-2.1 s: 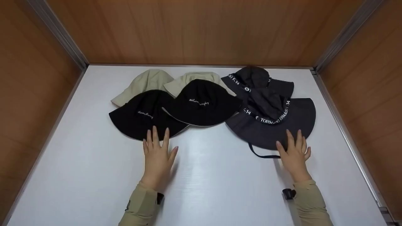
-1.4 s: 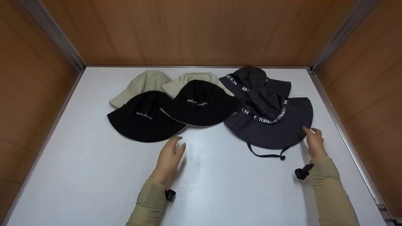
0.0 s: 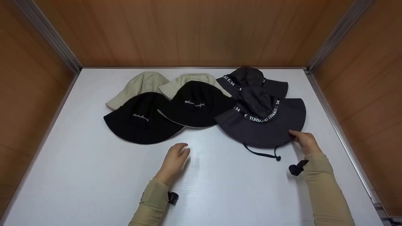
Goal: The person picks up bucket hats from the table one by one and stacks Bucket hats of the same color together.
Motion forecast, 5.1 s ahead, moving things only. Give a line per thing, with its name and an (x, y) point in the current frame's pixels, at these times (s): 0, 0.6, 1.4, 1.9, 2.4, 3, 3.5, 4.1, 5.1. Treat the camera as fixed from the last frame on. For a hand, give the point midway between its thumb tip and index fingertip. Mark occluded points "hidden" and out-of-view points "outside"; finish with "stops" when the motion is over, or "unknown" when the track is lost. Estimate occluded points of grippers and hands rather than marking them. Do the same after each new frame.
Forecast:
dark gray wide-brim hat with lettered band: (261, 117) (261, 117) (262, 118) (257, 118) (251, 119) (232, 132) (225, 140) (197, 145) (191, 158)
left hand: (186, 147) (186, 146) (187, 147) (184, 137) (185, 128) (196, 137) (189, 142) (160, 139) (156, 148)

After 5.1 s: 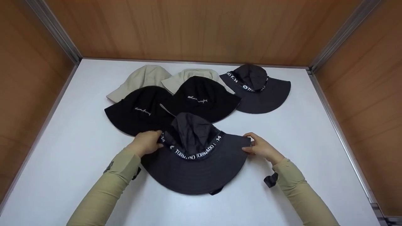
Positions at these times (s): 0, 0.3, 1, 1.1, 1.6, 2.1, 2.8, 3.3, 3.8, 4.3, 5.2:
dark gray wide-brim hat with lettered band: (255, 88) (255, 88) (255, 88) (255, 88) (255, 88) (255, 88) (255, 88) (266, 84) stops
left hand: (158, 142) (159, 143) (158, 142) (159, 142) (170, 152) (179, 161) stops
right hand: (239, 143) (239, 146) (239, 145) (240, 144) (257, 129) (276, 110) (268, 110) (263, 109) (257, 106) (261, 104) (267, 104)

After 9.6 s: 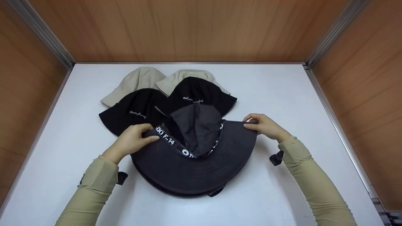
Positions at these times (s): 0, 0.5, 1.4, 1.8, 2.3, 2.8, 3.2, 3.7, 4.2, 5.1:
dark gray wide-brim hat with lettered band: (196, 148) (191, 155) (190, 156) stops
left hand: (154, 137) (151, 143) (149, 146) (145, 147) (144, 145) (145, 147) (147, 144) (139, 142) (125, 145) (124, 144)
right hand: (240, 125) (234, 135) (234, 135) (232, 134) (233, 137) (235, 135) (239, 136) (238, 138) (243, 122) (233, 101)

